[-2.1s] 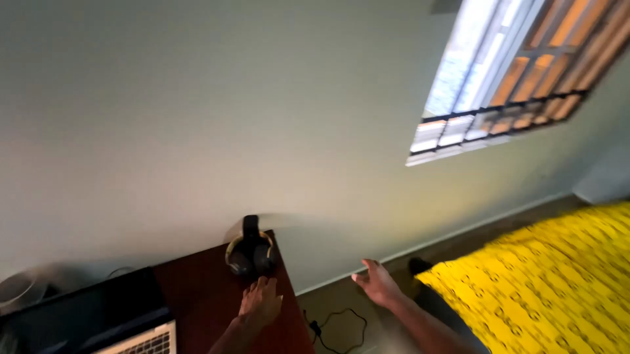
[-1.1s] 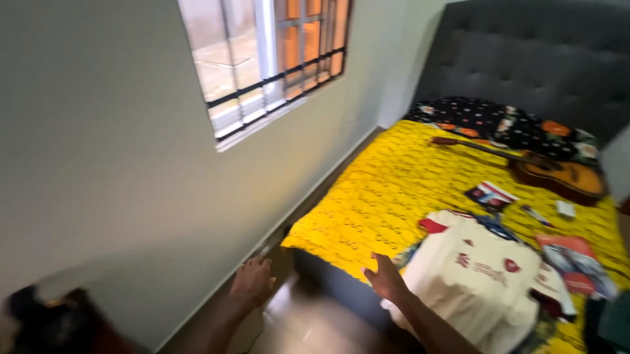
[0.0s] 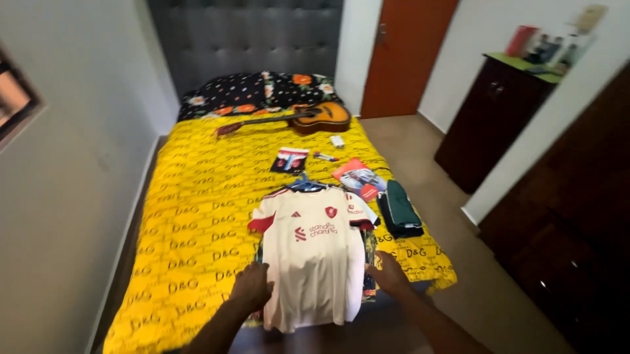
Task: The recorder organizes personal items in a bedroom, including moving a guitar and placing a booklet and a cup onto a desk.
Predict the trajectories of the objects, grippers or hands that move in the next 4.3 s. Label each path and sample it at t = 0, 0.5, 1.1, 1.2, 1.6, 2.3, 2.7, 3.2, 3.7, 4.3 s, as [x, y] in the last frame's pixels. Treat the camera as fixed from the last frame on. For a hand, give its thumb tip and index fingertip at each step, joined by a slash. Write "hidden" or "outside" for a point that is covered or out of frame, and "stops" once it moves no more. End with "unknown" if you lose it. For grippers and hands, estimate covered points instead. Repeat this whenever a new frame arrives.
left hand: [272, 285]/[265, 271] [311, 264]/[308, 247] [357, 253]/[358, 238] [369, 249]/[369, 234] [421, 236]/[418, 223] [464, 193]/[459, 184] [473, 166]/[468, 158] [477, 149]/[472, 142] [474, 138]/[468, 132] [455, 123]/[449, 120]
right hand: [366, 265]/[377, 251] [406, 272]/[421, 263] [448, 281]/[464, 269] [458, 274]/[461, 271] [524, 258]/[539, 252] [548, 211]/[561, 204] [549, 176]/[559, 169] [536, 157]/[542, 150] [523, 132]/[526, 126] [496, 118]/[496, 112]

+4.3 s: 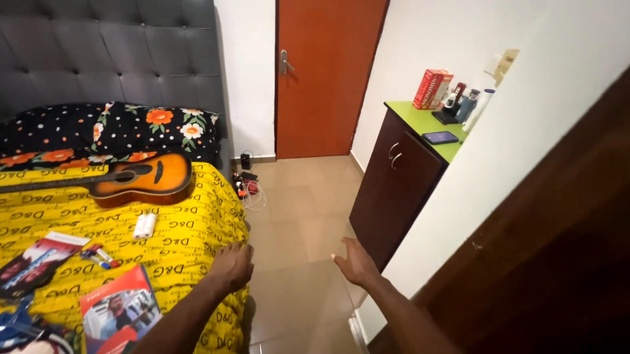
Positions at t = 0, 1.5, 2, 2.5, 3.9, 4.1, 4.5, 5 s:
left hand: [250, 265]/[248, 253] [199, 185]/[188, 178] [167, 210]/[152, 208] [127, 235]/[111, 236] [167, 269]/[152, 280] [170, 272]/[157, 284] [159, 290]/[149, 303] [153, 311]/[140, 334]
right hand: [335, 256]/[346, 237] [255, 149]/[257, 139] [220, 154]/[217, 145] [187, 165]/[181, 155] [137, 225]/[122, 227] [142, 236]/[126, 237] [135, 251]/[123, 253] [128, 264]/[130, 262]

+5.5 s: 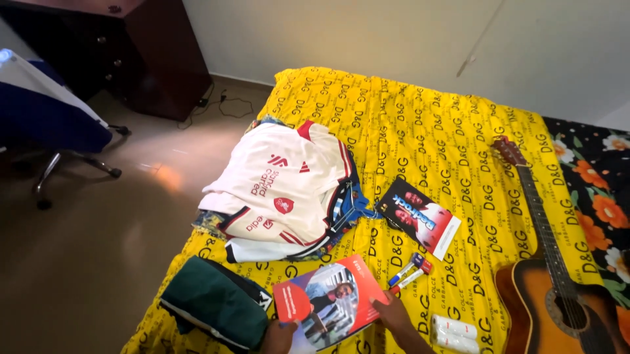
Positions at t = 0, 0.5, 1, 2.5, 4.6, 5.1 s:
red booklet with a man's photo on the cover: [330, 303] [338, 266] [320, 248] outside hidden outside
left hand: [298, 321]/[295, 317] [302, 293]/[304, 290] [276, 276]/[273, 268] outside unknown
right hand: [371, 298]/[371, 295] [396, 262]/[390, 262] [399, 240]/[380, 237] [186, 350]/[144, 350] unknown

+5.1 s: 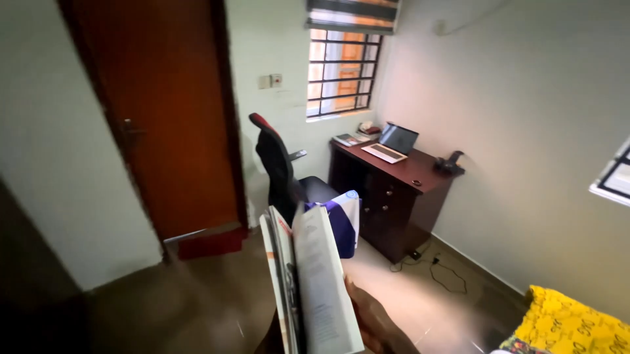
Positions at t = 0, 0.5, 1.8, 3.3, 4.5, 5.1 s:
red booklet with a man's photo on the cover: [310, 283] [314, 227] [384, 198] [386, 144] [366, 133] [358, 141]
right hand: [350, 282]/[329, 291] [340, 226]/[325, 233] [406, 191]/[401, 192] [419, 134]/[410, 138] [392, 123]/[382, 127] [379, 136]/[374, 141]

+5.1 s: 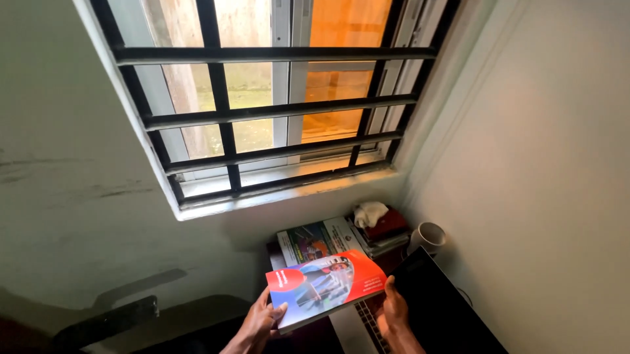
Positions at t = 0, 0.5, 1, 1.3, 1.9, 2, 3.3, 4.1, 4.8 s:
red booklet with a man's photo on the cover: [326, 287] [329, 273] [322, 264] [320, 264] [319, 254] [319, 254] [319, 258] [313, 253] [312, 254]
left hand: [287, 305]/[284, 283] [295, 291]/[285, 273] [293, 287]/[282, 273] [292, 284]/[283, 270] [292, 281]/[280, 265] [291, 282]/[281, 265] [292, 291]/[287, 290] [286, 273]/[284, 278] [288, 281]/[283, 280]
right hand: [391, 276]/[377, 276] [382, 267]/[372, 266] [363, 268]/[359, 269] [359, 270]/[359, 271] [357, 269]/[362, 256] [356, 268]/[363, 255] [355, 271]/[359, 271] [343, 251]/[353, 242] [345, 261]/[345, 243]

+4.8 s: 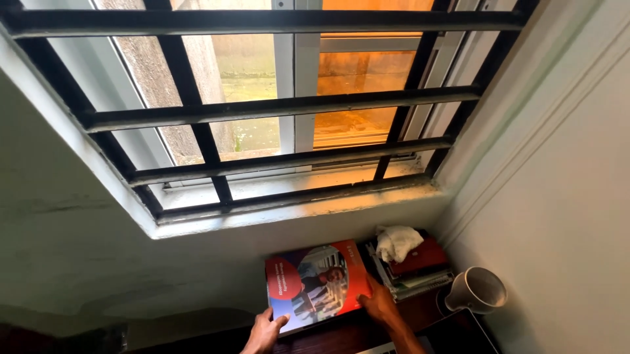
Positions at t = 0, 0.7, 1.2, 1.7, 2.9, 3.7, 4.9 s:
red booklet with a man's photo on the cover: [318, 284] [319, 284] [317, 284] [330, 289] [330, 289] [330, 289] hidden
left hand: [287, 315]/[282, 311] [292, 340]/[270, 301] [279, 331]/[269, 303] outside/[264, 319] outside outside unknown
right hand: [359, 297]/[362, 272] [358, 320]/[361, 277] [370, 313]/[368, 281] [371, 330]/[376, 297] outside outside unknown

